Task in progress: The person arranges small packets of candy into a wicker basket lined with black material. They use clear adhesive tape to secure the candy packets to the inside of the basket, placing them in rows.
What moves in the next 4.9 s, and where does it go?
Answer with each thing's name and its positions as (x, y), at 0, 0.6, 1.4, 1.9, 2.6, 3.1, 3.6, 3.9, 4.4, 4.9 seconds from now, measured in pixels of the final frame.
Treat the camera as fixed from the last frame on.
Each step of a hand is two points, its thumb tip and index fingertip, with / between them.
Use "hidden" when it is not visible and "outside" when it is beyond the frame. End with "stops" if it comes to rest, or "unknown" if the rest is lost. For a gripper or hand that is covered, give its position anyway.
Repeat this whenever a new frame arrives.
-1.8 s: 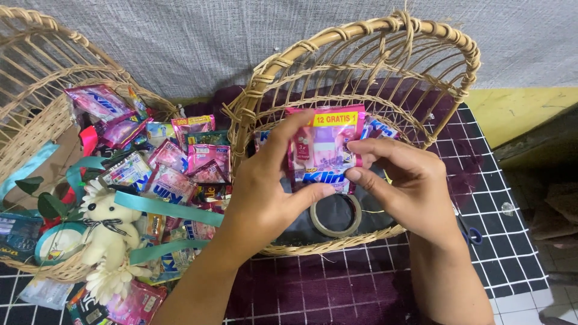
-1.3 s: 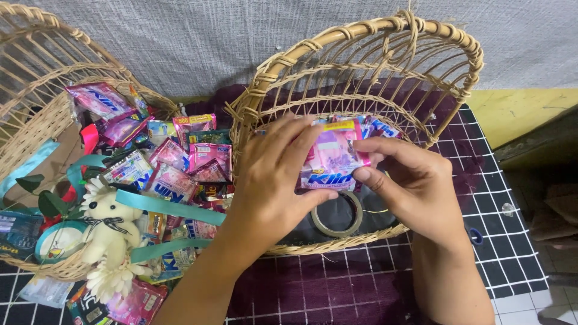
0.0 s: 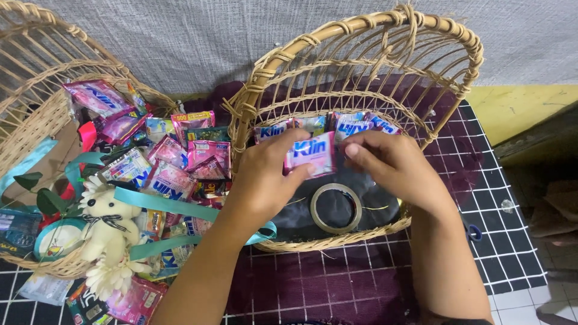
pink Klin packet with yellow strip: (311, 154) (300, 193) (308, 184) stops
roll of clear tape: (336, 209) (344, 203) (321, 163) (317, 156) (335, 164) (332, 153) (326, 151) (325, 147) stops
left hand: (311, 170)/(308, 133) (293, 197)/(295, 173) (350, 198)/(327, 117) (321, 154)/(314, 119) (309, 147)/(330, 133) (338, 198)/(332, 116) (337, 203)/(344, 121) (334, 192)/(341, 119) (336, 192)/(340, 117) (338, 189)/(340, 116)
right hand: (352, 151)/(345, 150) (356, 186)/(355, 181) (345, 172)/(336, 157) (340, 189)/(329, 181) (363, 140)/(348, 158) (364, 149)/(345, 143) (354, 170)/(333, 163) (353, 166)/(335, 160) (350, 168)/(332, 159) (355, 162)/(329, 153)

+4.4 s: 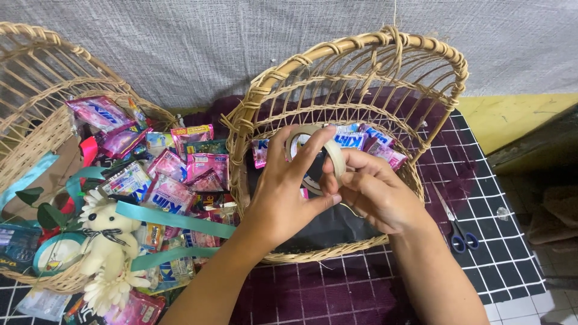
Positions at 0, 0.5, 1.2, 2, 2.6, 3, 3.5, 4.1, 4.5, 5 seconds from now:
roll of clear tape: (316, 160) (314, 160) (303, 154) (309, 160) (306, 162) (307, 163) (313, 169) (314, 187) (319, 182) (315, 180)
left hand: (331, 202)/(333, 130) (333, 199)/(332, 130) (324, 193)/(312, 120) (324, 198)/(325, 127) (326, 195)/(308, 125) (327, 198)/(324, 128) (334, 192)/(324, 138) (333, 193)/(331, 159) (330, 194)/(328, 171) (330, 197)/(328, 164)
right hand: (344, 179)/(326, 170) (349, 172)/(323, 164) (354, 160)/(354, 137) (346, 168)/(349, 165) (348, 168)/(348, 151) (337, 167)/(340, 160) (348, 172)/(348, 166) (350, 173)/(349, 162) (343, 166)/(345, 160) (435, 194)/(428, 177)

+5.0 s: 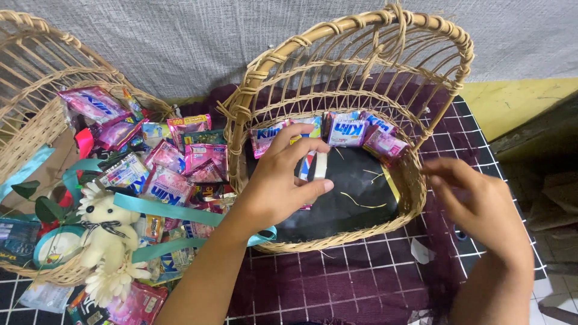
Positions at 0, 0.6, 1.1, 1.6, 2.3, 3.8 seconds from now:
roll of clear tape: (313, 170) (320, 174) (323, 168) (333, 168) (329, 179) (342, 223)
blue-handled scissors: (460, 229) (455, 207) (450, 217) (383, 189) (426, 185) (455, 212)
left hand: (329, 187)/(326, 153) (322, 186)/(330, 153) (320, 187)/(333, 157) (328, 189)/(344, 173) (326, 197)/(357, 183) (330, 206)/(360, 170)
right hand: (436, 183)/(429, 166) (467, 236)/(463, 209) (456, 242)/(453, 209) (400, 226)/(394, 188) (444, 221)/(442, 178) (367, 187)/(365, 189)

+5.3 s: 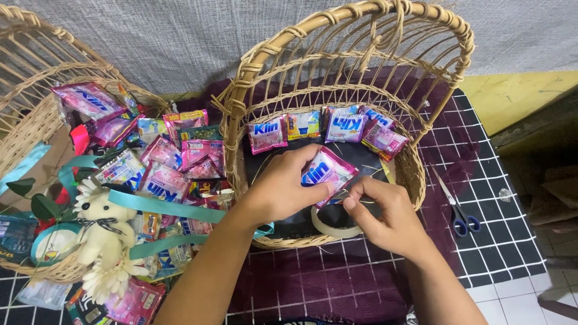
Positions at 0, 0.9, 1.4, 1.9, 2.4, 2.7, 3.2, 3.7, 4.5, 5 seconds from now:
pink Klin packet with yellow strip: (326, 176) (334, 186) (344, 208) (332, 195) (316, 137) (305, 136) (304, 136) (301, 136) stops
pink Klin packet: (202, 168) (202, 168) (202, 168) (202, 168) (202, 168) (202, 168) (202, 168) (202, 168) (195, 157) (208, 151)
left hand: (336, 188)/(324, 153) (339, 195)/(345, 170) (345, 222)/(360, 195) (329, 216)/(337, 143) (293, 166)/(283, 103) (292, 166)/(280, 101) (296, 170)/(288, 109) (191, 155)/(183, 133) (172, 158)/(175, 149) (192, 148)/(180, 127)
right hand: (346, 200)/(352, 208) (351, 206)/(358, 215) (342, 211)/(362, 211) (340, 202)/(340, 171) (336, 138)/(339, 128) (327, 136)/(327, 126) (326, 134)/(321, 122) (328, 137)/(319, 115) (344, 150)/(345, 135) (315, 180)/(312, 168)

